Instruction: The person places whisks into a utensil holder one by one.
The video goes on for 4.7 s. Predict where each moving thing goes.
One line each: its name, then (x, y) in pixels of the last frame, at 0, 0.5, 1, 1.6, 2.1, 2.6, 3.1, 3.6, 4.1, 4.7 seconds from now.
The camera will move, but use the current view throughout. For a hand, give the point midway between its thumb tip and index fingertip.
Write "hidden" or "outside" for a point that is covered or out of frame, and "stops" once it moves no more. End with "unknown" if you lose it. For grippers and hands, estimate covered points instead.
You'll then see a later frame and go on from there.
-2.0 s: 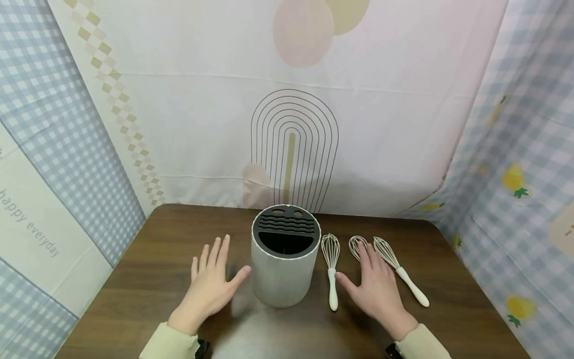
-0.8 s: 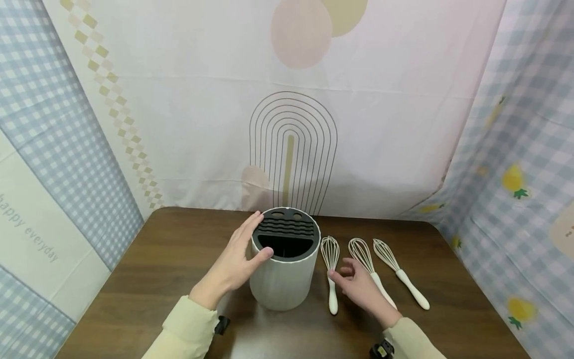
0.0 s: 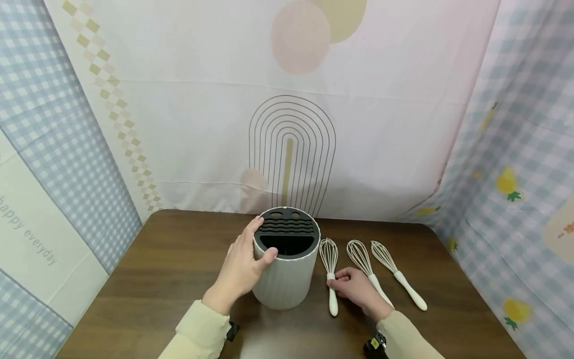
white balloon whisk: (330, 275) (331, 275) (333, 274) (334, 273) (341, 258) (353, 243) (351, 234) (350, 219) (344, 214) (322, 223)
right hand: (333, 280) (333, 281) (336, 280) (336, 278) (342, 263) (352, 248) (350, 240) (348, 227) (339, 221) (320, 221)

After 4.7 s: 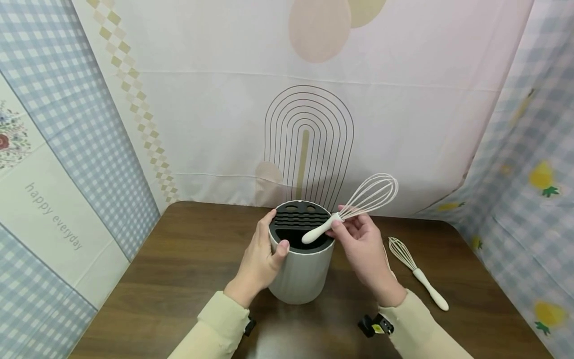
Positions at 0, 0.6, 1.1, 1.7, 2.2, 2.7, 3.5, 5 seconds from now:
white balloon whisk: (340, 216) (324, 223) (309, 231) (292, 246) stops
white balloon whisk: (389, 272) (389, 272) (389, 272) (389, 272) (389, 272) (389, 272) (389, 272) (388, 252)
right hand: (337, 215) (326, 219) (313, 223) (320, 223) (354, 230) (381, 251) (392, 262) (389, 255)

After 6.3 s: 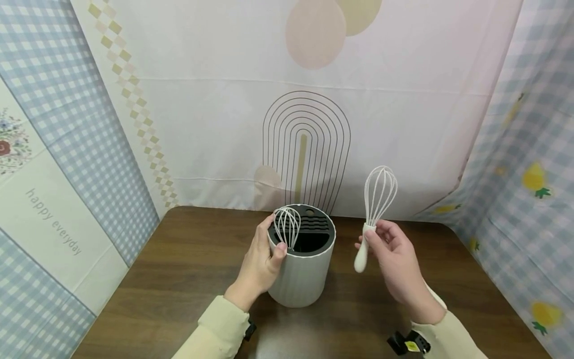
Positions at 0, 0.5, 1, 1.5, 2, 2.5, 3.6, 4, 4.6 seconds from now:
white balloon whisk: (370, 225) (354, 212) (333, 221) (317, 230) (311, 240) (310, 246) (308, 252) stops
right hand: (369, 228) (354, 217) (337, 217) (322, 222) (318, 224) (317, 225) (366, 234) (392, 243) (407, 255)

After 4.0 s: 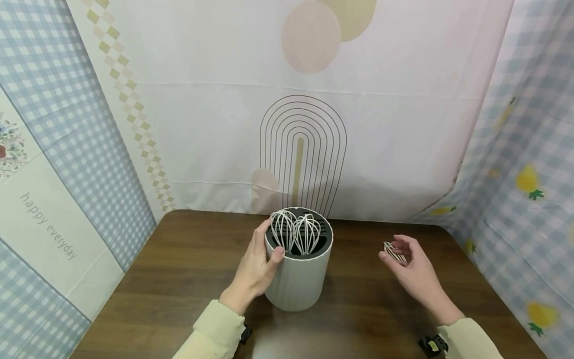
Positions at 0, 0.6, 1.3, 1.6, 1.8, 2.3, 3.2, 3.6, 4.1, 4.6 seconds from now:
slim white whisk: (411, 273) (411, 273) (411, 274) (410, 275) (408, 275) (399, 267) (365, 248) (358, 239) (354, 213) (347, 202)
right hand: (389, 245) (404, 257) (408, 270) (411, 275) (411, 277) (402, 270) (363, 250) (357, 241) (356, 216) (351, 204)

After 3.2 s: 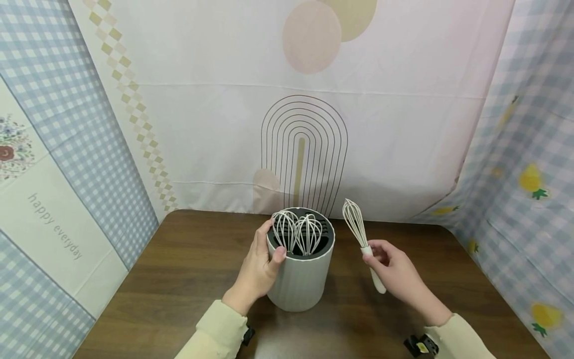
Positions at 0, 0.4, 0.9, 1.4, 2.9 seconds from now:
slim white whisk: (366, 248) (360, 239) (358, 214) (353, 203) (324, 233)
right hand: (365, 250) (359, 241) (358, 216) (352, 204) (329, 222)

